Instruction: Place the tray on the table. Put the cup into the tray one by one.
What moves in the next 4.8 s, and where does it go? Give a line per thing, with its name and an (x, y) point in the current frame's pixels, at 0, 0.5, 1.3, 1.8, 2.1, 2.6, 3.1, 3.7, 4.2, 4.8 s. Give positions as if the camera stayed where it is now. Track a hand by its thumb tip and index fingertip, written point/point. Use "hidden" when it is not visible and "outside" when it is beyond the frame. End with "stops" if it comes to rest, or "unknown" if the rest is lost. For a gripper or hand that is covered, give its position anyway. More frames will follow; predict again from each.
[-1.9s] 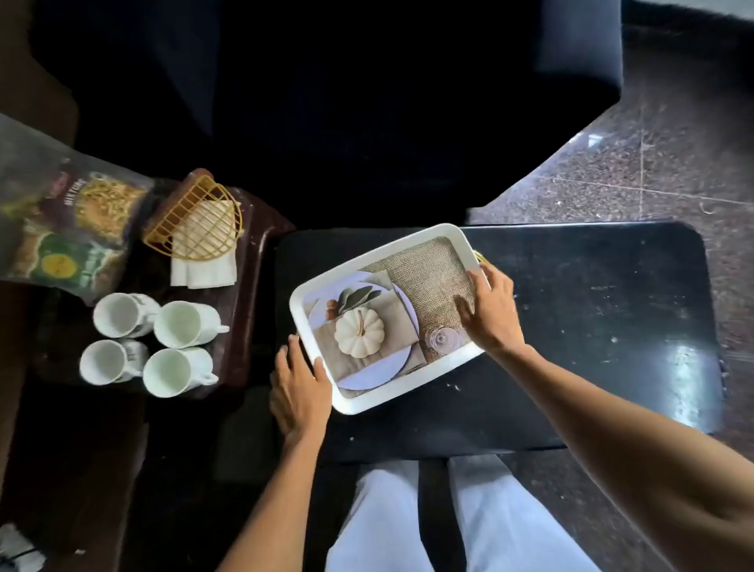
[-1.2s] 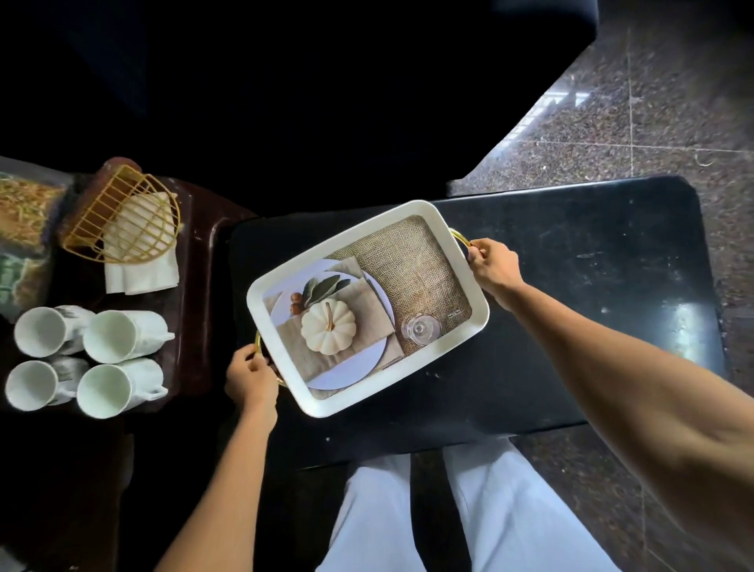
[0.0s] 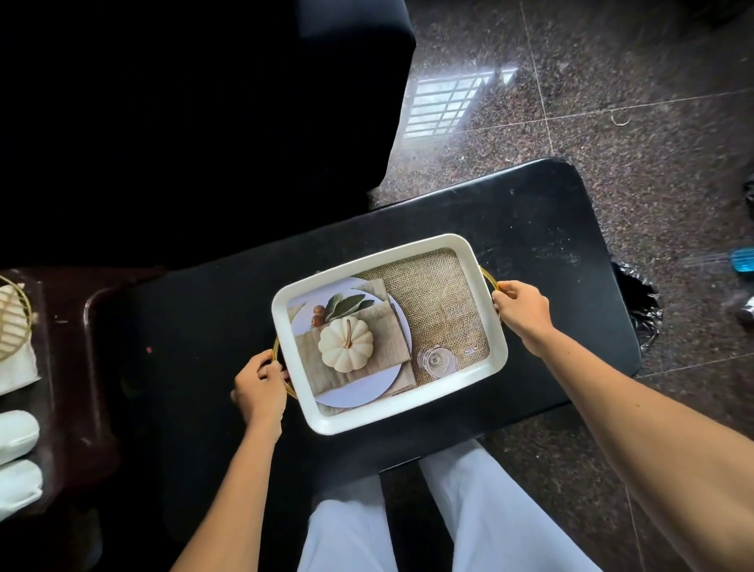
pale green-white mug: (17, 487) (17, 487) (17, 487) (17, 487) (17, 487) (2, 493) (131, 510) (331, 418) (333, 406) (331, 407)
left hand: (270, 366)/(269, 352) (281, 366)/(269, 349) (224, 508)/(191, 485) outside outside outside (64, 546)/(77, 521) (303, 437)/(305, 419) (309, 424)/(309, 404) (224, 468)/(229, 442)
right hand: (499, 294)/(492, 289) (488, 298)/(494, 291) (308, 445)/(325, 379) (94, 523)/(85, 462) (26, 522)/(23, 481) (25, 506)/(28, 502) (151, 525)/(147, 524) (360, 415)/(358, 413) (361, 404)/(361, 404) (341, 420)/(331, 396)

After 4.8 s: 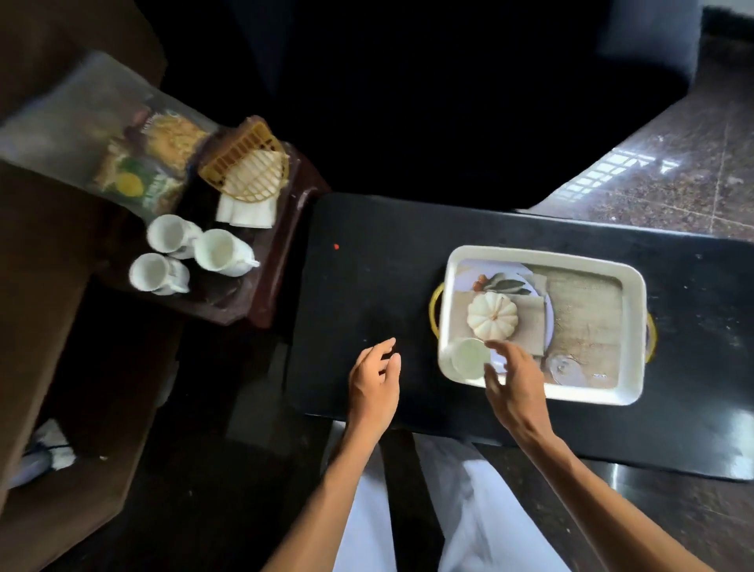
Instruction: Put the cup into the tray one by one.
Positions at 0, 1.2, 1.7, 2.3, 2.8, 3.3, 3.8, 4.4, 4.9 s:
pale green-white mug: (223, 252) (232, 257) (396, 307) (476, 307) (472, 313) stops
left hand: (392, 355)/(394, 340) (195, 271)/(202, 257) (363, 305)/(372, 294) (456, 300)/(481, 299) (453, 306)/(469, 305) (451, 309)/(465, 308) (330, 298)/(340, 288) (96, 272)/(110, 262) (108, 269)/(133, 263)
right hand: (488, 368)/(488, 345) (258, 270)/(260, 267) (425, 323)/(419, 318) (509, 315)/(504, 310) (505, 317)/(500, 311) (503, 322)/(498, 314) (462, 315)/(465, 285) (220, 292)/(218, 275) (177, 298)/(182, 287)

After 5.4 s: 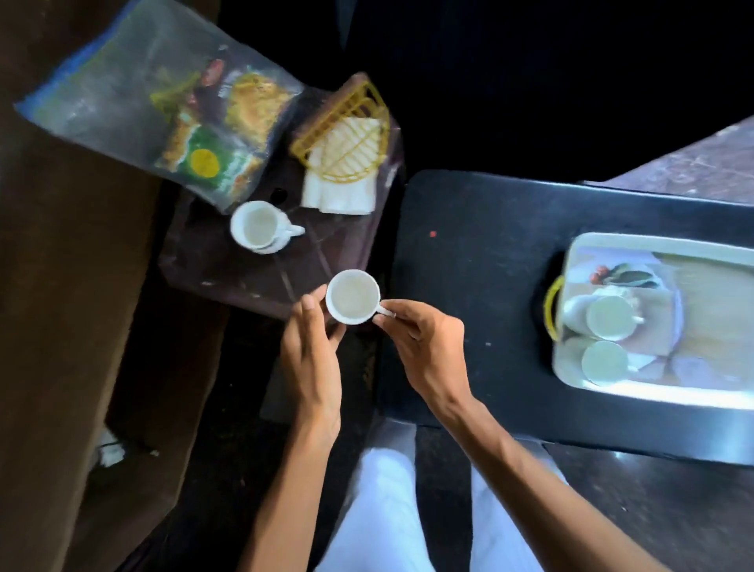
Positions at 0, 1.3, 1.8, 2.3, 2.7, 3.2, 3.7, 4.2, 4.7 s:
small white teacup: (352, 297) (667, 370) (652, 372) (660, 373) stops
small white teacup: (262, 226) (262, 226) (262, 226) (262, 226) (262, 226) (262, 226) (265, 230) (404, 273) (663, 311)
left hand: (306, 300)/(331, 288) (643, 344)/(644, 340) (622, 351)/(630, 346) (569, 333)/(572, 324) (356, 275)/(369, 262) (191, 223)/(204, 209) (198, 231)/(238, 221) (355, 271)/(379, 261) (612, 297)/(631, 300)
right hand: (378, 317)/(376, 308) (692, 383)/(692, 370) (678, 384)/(677, 372) (685, 382)/(694, 353) (476, 308)/(480, 283) (295, 241)/(304, 219) (292, 237)/(292, 230) (432, 282)/(431, 273) (692, 319)/(695, 306)

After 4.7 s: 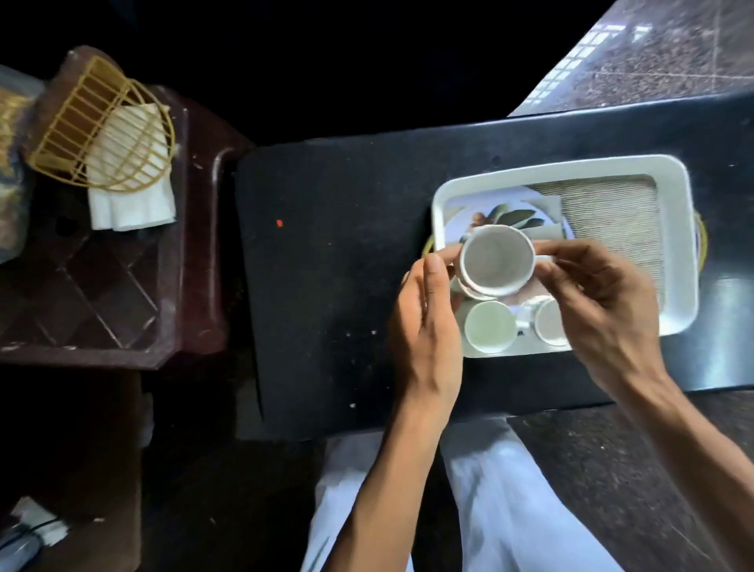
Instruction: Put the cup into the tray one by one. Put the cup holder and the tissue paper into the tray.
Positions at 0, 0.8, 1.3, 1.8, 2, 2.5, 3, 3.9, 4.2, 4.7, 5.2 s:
small white teacup: (496, 261) (558, 261) (551, 267) (558, 268) stops
gold wire holder with wooden base: (100, 123) (100, 123) (100, 123) (100, 123) (100, 123) (100, 123) (124, 113) (389, 264) (614, 266) (646, 270) (628, 275)
left hand: (428, 259)/(463, 255) (493, 250)/(511, 248) (472, 254)/(497, 252) (369, 259)/(395, 247) (262, 270)/(292, 257) (93, 197)/(44, 141) (146, 163)/(102, 86) (407, 276)/(363, 226) (653, 267)/(627, 221) (674, 232)/(705, 234) (662, 238)/(685, 240)
right hand: (535, 261)/(532, 246) (591, 264)/(590, 253) (582, 270)/(578, 261) (581, 263)/(582, 247) (487, 274)/(500, 245) (175, 249)/(188, 159) (152, 212)/(162, 131) (422, 279)/(408, 245) (691, 296)/(699, 259) outside/(712, 251) (732, 257)/(700, 257)

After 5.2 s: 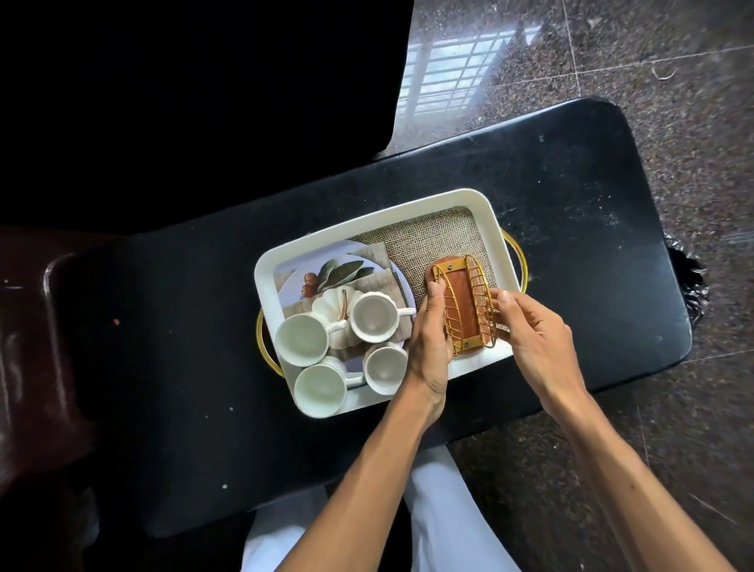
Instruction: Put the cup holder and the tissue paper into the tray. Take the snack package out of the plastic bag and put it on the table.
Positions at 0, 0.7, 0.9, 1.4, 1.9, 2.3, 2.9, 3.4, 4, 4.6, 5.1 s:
folded white tissue paper: outside outside outside outside outside (6, 338) (319, 302) (497, 297) (464, 308) stops
left hand: (437, 283)/(465, 279) (163, 363)/(148, 309) outside outside outside outside (255, 258)/(262, 249) (465, 240)/(472, 236) (441, 263)/(452, 251) (128, 312)/(119, 270) outside
right hand: (504, 289)/(480, 293) (217, 344)/(245, 275) (85, 364)/(100, 288) outside outside (20, 360)/(24, 357) (356, 331)/(344, 316) (518, 347)/(527, 336) (469, 355)/(488, 328) (181, 348)/(206, 280) outside

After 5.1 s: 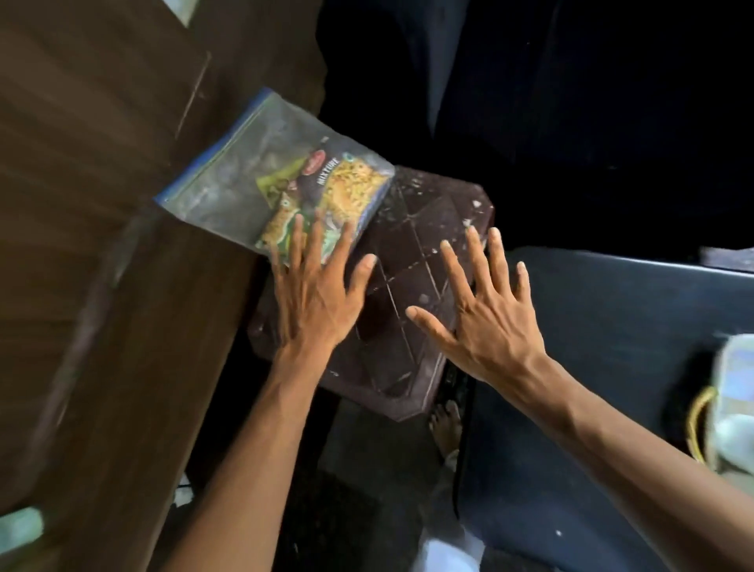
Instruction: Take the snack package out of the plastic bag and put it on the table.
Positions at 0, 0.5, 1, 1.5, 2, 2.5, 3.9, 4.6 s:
clear zip bag with snack packets: (280, 179) (285, 186) (414, 188) (648, 401) hidden hidden hidden hidden
left hand: (365, 257)/(344, 222) (225, 206)/(201, 216) (368, 269)/(354, 233) unknown
right hand: (412, 305)/(451, 237) (364, 287)/(397, 225) (467, 129)/(431, 189) outside unknown

